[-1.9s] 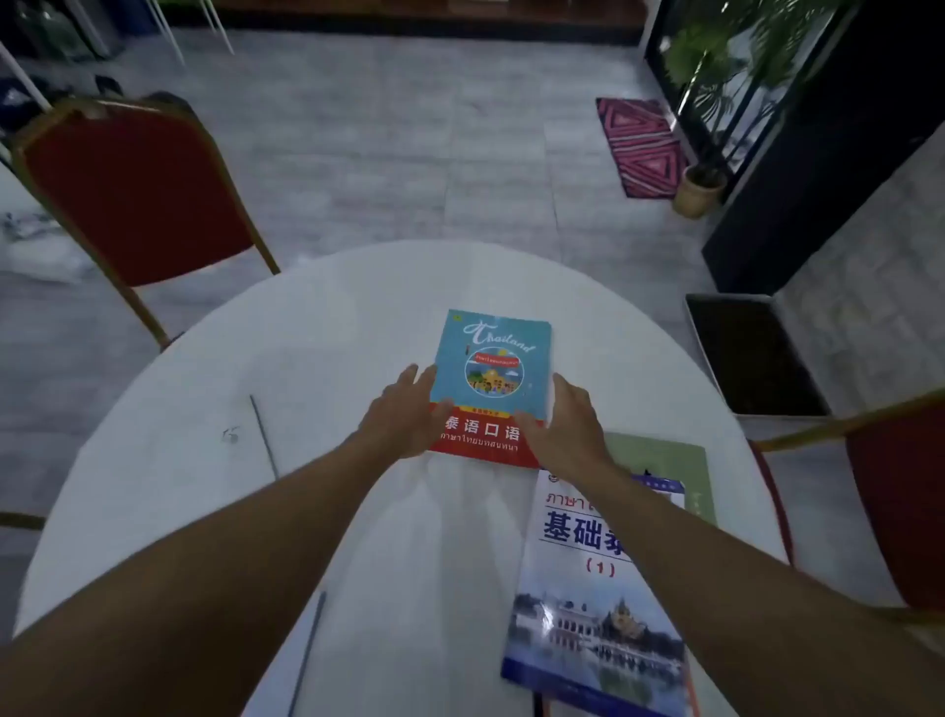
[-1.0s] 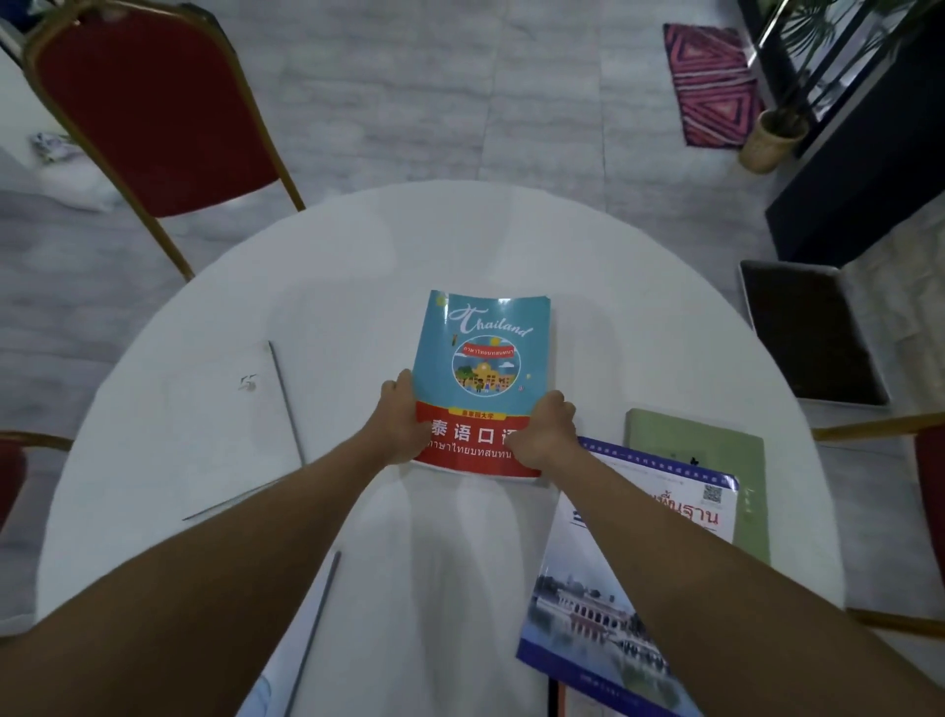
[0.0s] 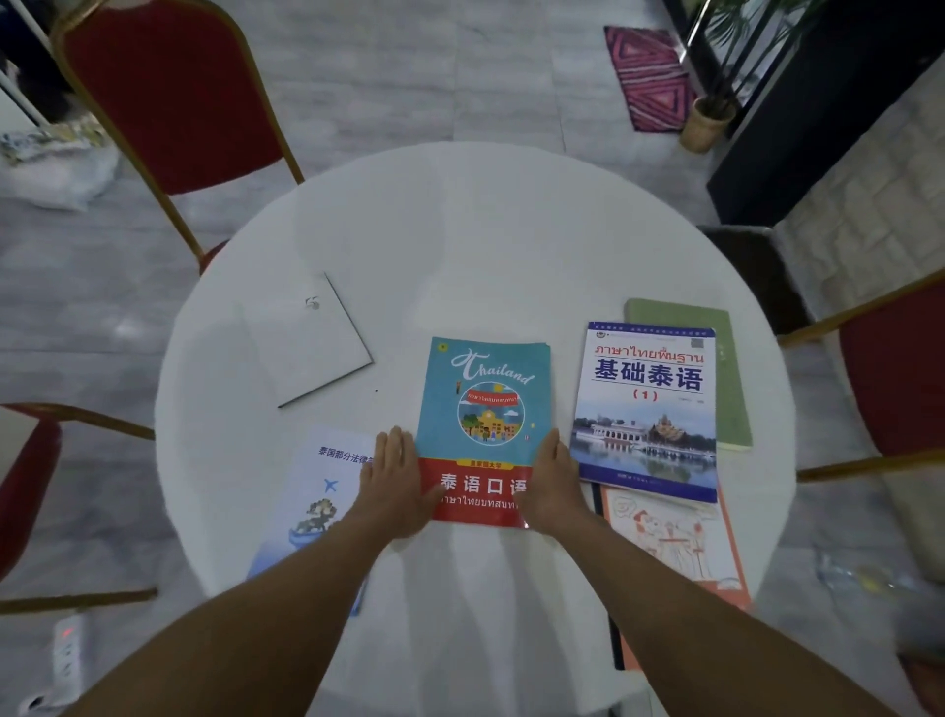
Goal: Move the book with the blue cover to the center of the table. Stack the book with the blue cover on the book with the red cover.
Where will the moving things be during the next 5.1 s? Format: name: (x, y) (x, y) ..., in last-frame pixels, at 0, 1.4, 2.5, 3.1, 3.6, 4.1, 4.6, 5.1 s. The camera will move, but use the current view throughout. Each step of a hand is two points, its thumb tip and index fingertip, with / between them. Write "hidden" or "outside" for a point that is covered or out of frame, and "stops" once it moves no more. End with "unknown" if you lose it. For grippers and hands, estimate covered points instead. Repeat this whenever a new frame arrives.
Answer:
teal and red Thailand book: (484, 429) (476, 499) (477, 607) stops
dark blue and white Thai textbook: (647, 409) (647, 409) (643, 409) (593, 431) (488, 493) (478, 496) (486, 499) (485, 502)
left hand: (447, 483)/(405, 428) (440, 563)/(445, 484) (611, 416)/(578, 384) (543, 415)/(541, 376) (443, 482)/(428, 443) (429, 485)/(417, 454) (442, 489)/(426, 454) (460, 493)/(440, 432)
right hand: (509, 496)/(554, 426) (500, 580)/(523, 496) (654, 423)/(700, 398) (614, 452)/(649, 408) (515, 510)/(541, 463) (506, 489)/(555, 457) (532, 484)/(555, 462) (541, 487)/(552, 473)

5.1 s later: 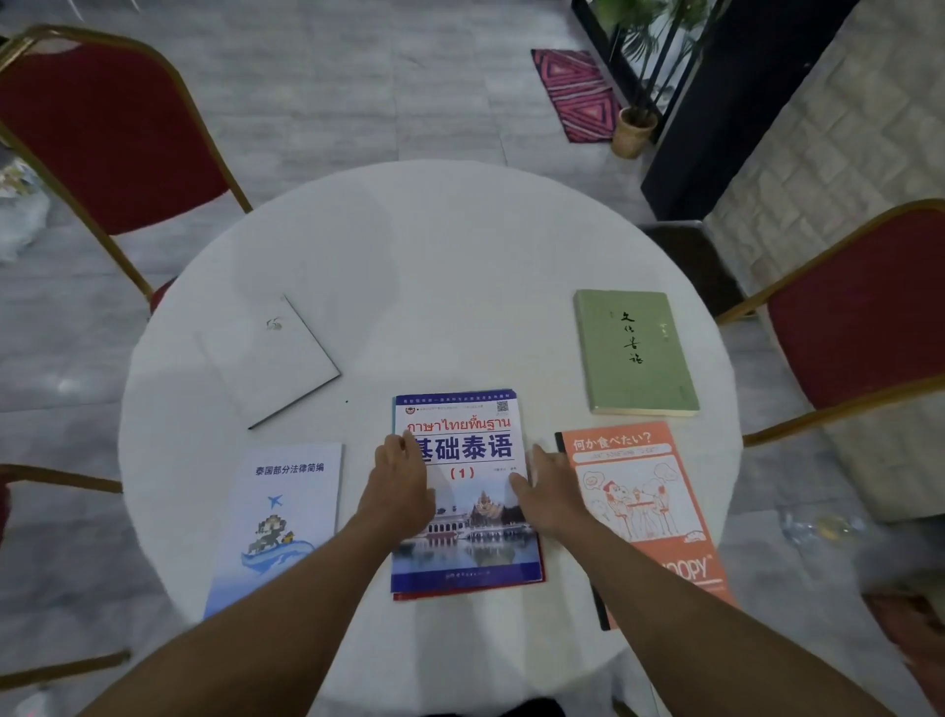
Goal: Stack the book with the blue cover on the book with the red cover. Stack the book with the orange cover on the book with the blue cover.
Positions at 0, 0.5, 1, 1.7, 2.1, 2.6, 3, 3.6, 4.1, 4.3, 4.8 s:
dark blue and white Thai textbook: (462, 489) (467, 590) stops
orange Snoopy notebook: (647, 514) (635, 519) (637, 524) (494, 478) (473, 486) stops
left hand: (438, 487)/(412, 432) (562, 485)/(539, 461) (598, 481)/(583, 463) (443, 434)/(436, 422) (429, 454)/(399, 432) (414, 454)/(403, 458) (421, 461)/(404, 456) stops
right hand: (514, 471)/(524, 457) (619, 474)/(657, 449) (634, 505)/(678, 476) (523, 466)/(541, 425) (495, 467)/(515, 429) (498, 461)/(518, 437) (501, 459)/(518, 438) (498, 461)/(516, 443) stops

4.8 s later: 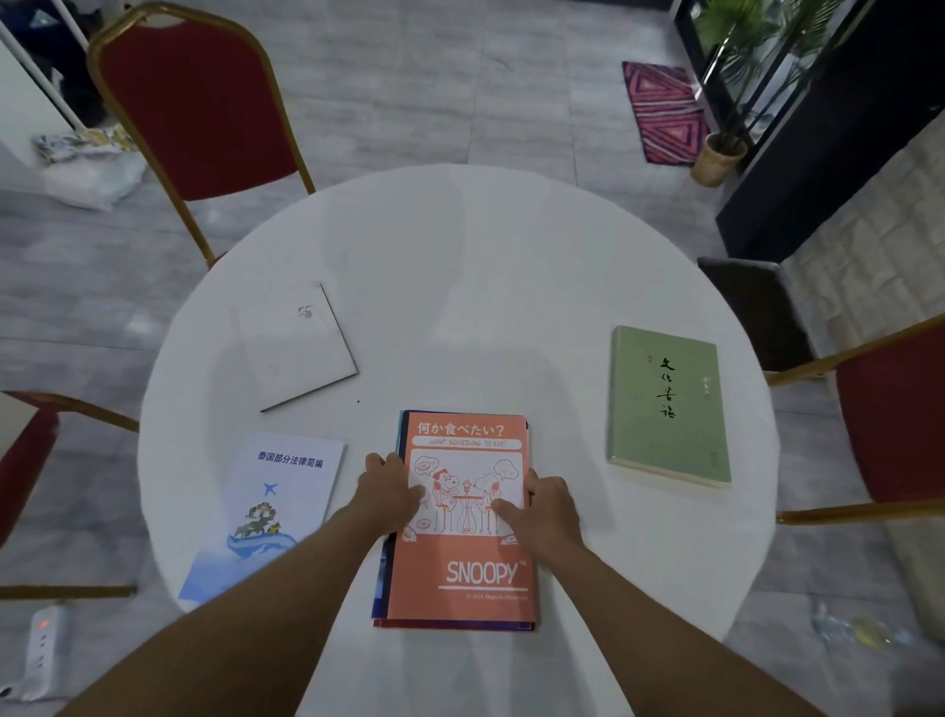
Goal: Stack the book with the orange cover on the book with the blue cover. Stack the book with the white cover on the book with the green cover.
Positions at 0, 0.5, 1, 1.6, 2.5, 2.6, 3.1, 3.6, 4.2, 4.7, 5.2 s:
plain white book: (294, 344) (294, 344) (294, 344) (289, 341) (318, 349) (332, 339) (506, 303) (673, 368) (678, 392) (694, 386) hidden
light blue booklet with airplane picture: (266, 517) (266, 517) (266, 517) (254, 510) (238, 500) (242, 495) (331, 427) (516, 412) (525, 431) (597, 410) (686, 392)
left hand: (421, 481)/(403, 466) (423, 482)/(405, 467) (347, 430)/(326, 415) (299, 451)/(236, 437) (245, 433)/(241, 419) (246, 427)/(244, 411) (319, 346)/(314, 329) (507, 334)/(493, 321) (511, 357)/(495, 346) (572, 338)/(571, 349) (644, 343)/(643, 352)
right hand: (496, 495)/(515, 480) (494, 496)/(514, 481) (461, 434)/(501, 399) (302, 374)/(353, 364) (355, 383)/(363, 357) (372, 376)/(373, 353) (531, 358)/(532, 333) (693, 417)/(699, 394) (658, 429)/(697, 401) (684, 396)/(665, 407) (721, 397)/(713, 382)

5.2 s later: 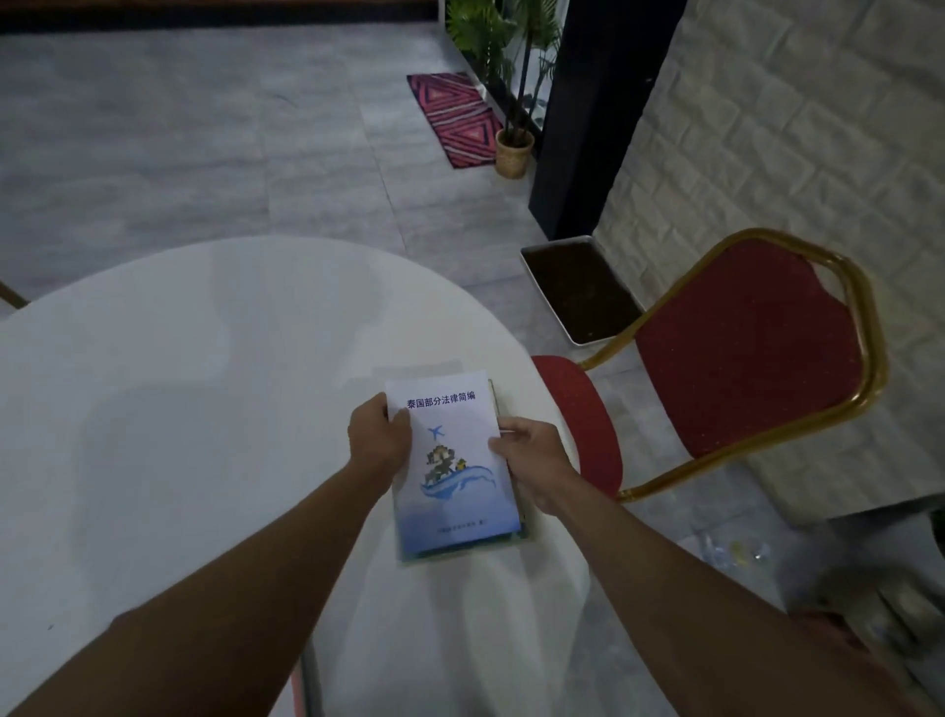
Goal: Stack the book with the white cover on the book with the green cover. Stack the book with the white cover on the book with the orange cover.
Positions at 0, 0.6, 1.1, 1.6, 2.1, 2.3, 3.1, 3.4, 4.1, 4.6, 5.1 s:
teal and red Thailand book: hidden hidden hidden hidden hidden hidden (136, 519) (114, 514) (134, 506) (131, 509) (95, 470)
orange Snoopy notebook: (291, 698) (291, 698) (291, 698) (291, 698) (291, 698) (238, 716) (168, 670) (136, 639) (143, 635) (136, 632) (113, 640)
left hand: (399, 417)/(403, 425) (412, 440)/(400, 428) (418, 439)/(394, 423) (346, 481)/(329, 458) (170, 642)/(142, 623) (156, 676)/(111, 660) (36, 646)/(14, 627) outside (33, 642)/outside (26, 640)/outside (12, 637)/outside
right hand: (494, 448)/(485, 432) (488, 452)/(505, 426) (489, 448)/(500, 429) (457, 443)/(476, 422) (297, 596)/(324, 559) (254, 665)/(293, 629) (186, 646)/(200, 577) (180, 601)/(177, 549) (184, 620)/(211, 556) (174, 614)/(205, 557) (146, 608)/(177, 557)

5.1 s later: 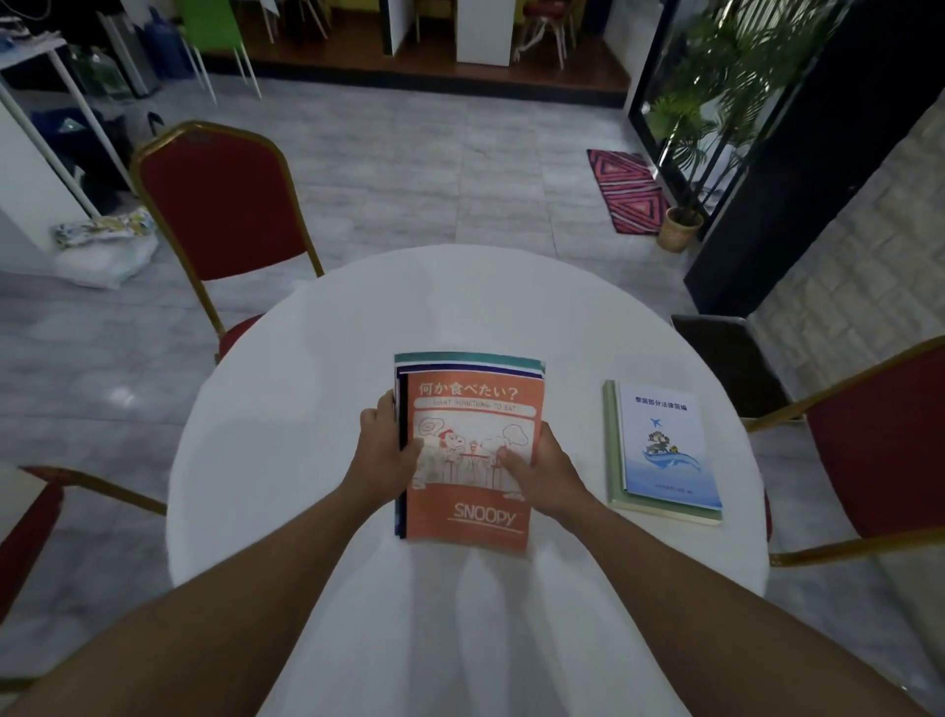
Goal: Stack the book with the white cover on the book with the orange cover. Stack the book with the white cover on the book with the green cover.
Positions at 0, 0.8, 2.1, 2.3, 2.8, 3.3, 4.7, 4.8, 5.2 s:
teal and red Thailand book: (470, 358) (391, 447) stops
dark blue and white Thai textbook: (470, 368) (302, 625) hidden hidden hidden hidden hidden hidden hidden
orange Snoopy notebook: (471, 460) (383, 545) (387, 526) stops
light blue booklet with airplane picture: (663, 444) (663, 444) (663, 444) (663, 444) (663, 447) (662, 439) (663, 448) (662, 447) (597, 482)
thick green book: (659, 510) (659, 510) (659, 510) (659, 510) (666, 511) (679, 366) (670, 396) (669, 389) (595, 398)
left hand: (423, 435)/(414, 402) (338, 511)/(329, 507) (592, 447)/(568, 414) (619, 445)/(591, 417) (634, 455)/(618, 455) (636, 441)/(614, 408) (622, 442)/(618, 391) (619, 441)/(620, 392) (565, 468)/(549, 453)
right hand: (497, 446)/(507, 426) (410, 514)/(435, 510) (654, 443)/(684, 432) (674, 441)/(707, 436) (672, 451)/(679, 460) (677, 445)/(697, 427) (672, 460)/(703, 414) (674, 461)/(698, 416) (617, 479)/(627, 465)

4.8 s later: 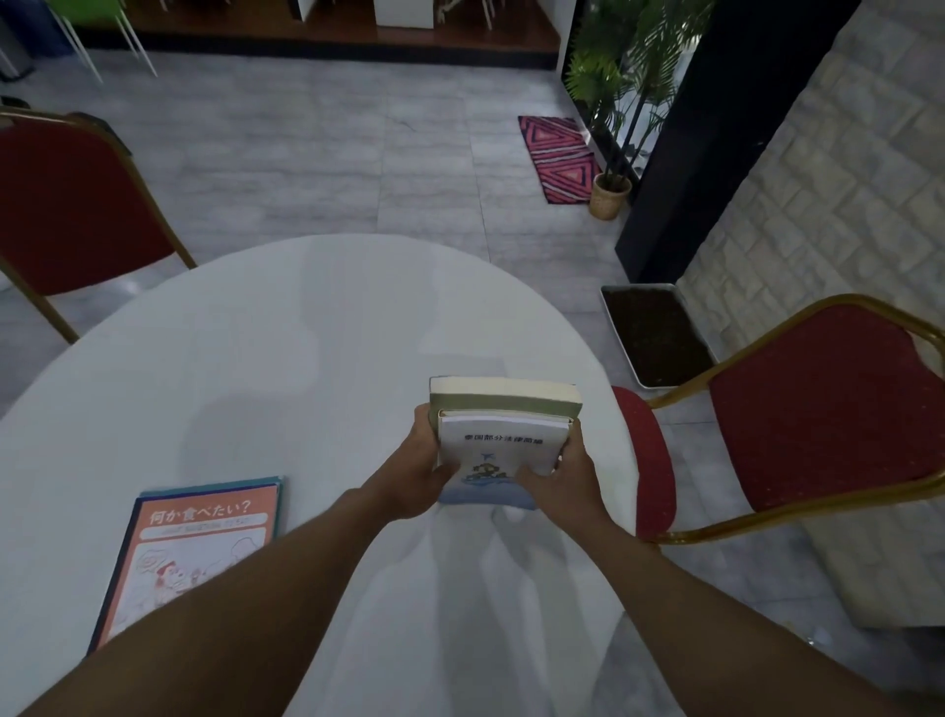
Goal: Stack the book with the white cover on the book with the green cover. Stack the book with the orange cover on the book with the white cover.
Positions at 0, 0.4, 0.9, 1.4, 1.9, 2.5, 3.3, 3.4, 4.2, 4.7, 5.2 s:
teal and red Thailand book: (213, 486) (213, 486) (213, 486) (213, 486) (213, 486) (213, 486) (228, 453) (227, 414) (241, 322) (334, 317) (345, 317)
dark blue and white Thai textbook: hidden hidden hidden hidden hidden (195, 494) hidden hidden (232, 334) hidden hidden
orange Snoopy notebook: (189, 587) (189, 587) (189, 587) (189, 587) (189, 587) (182, 607) (188, 568) (190, 530) (214, 421) (322, 379) (338, 381)
light blue booklet with airplane picture: (496, 464) (434, 508) (401, 561) stops
thick green book: (505, 396) (434, 410) (396, 468) (396, 470) (368, 465) stops
left hand: (454, 460)/(456, 403) (396, 496)/(388, 477) (361, 547)/(339, 539) (352, 533)/(326, 494) (251, 484)/(225, 439) (149, 571)/(128, 526) (157, 545)/(138, 514) (155, 510)/(137, 476) (177, 401)/(161, 363) (286, 365)/(281, 362) (300, 376)/(290, 368)
right hand: (519, 475)/(537, 423) (456, 502)/(477, 480) (416, 551)/(440, 544) (411, 533)/(459, 516) (323, 461)/(379, 409) (223, 554)/(287, 530) (234, 539)/(268, 497) (236, 504)/(267, 462) (258, 432)/(275, 398) (355, 382)/(363, 371) (368, 380)/(389, 377)

